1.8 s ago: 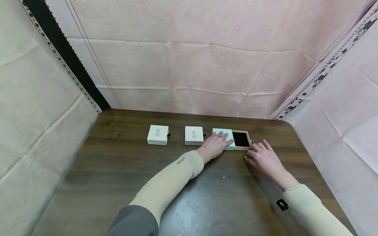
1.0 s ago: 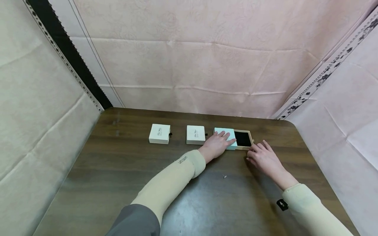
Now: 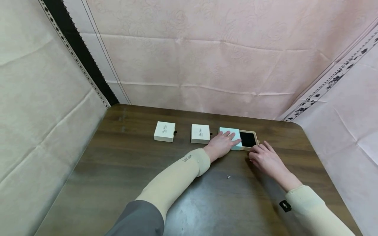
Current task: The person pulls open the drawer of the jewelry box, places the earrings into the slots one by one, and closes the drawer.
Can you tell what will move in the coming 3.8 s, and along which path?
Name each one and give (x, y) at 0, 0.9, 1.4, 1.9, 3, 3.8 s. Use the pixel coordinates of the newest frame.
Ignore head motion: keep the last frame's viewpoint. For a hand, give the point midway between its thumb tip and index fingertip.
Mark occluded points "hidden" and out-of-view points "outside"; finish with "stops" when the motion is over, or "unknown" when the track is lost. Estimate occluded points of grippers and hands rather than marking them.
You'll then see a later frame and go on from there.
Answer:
right hand: (250, 160) (251, 163) (252, 163) (255, 152) (245, 138) (244, 137)

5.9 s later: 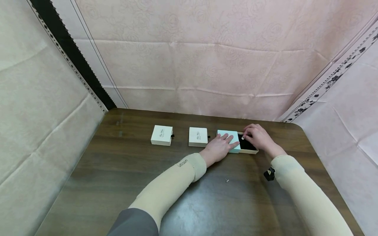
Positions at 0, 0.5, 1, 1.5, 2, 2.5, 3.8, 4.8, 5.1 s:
right hand: (243, 137) (243, 137) (245, 137) (242, 150) (235, 169) (230, 178) (227, 180) (233, 172) (244, 159)

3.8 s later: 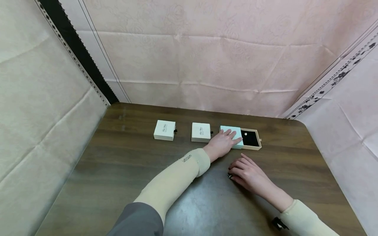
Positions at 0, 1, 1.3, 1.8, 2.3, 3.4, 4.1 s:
small pearl stud earring: (230, 176) hidden hidden (255, 137) (255, 135) (251, 136) (251, 135)
right hand: (229, 175) (236, 168) (247, 154) (254, 138) (255, 134) (251, 135) (251, 134)

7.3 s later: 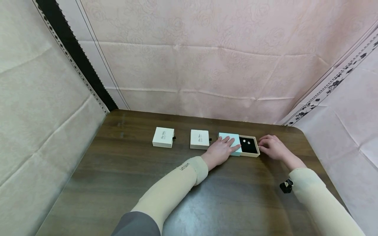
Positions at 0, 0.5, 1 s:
right hand: (257, 147) (256, 147) (248, 146)

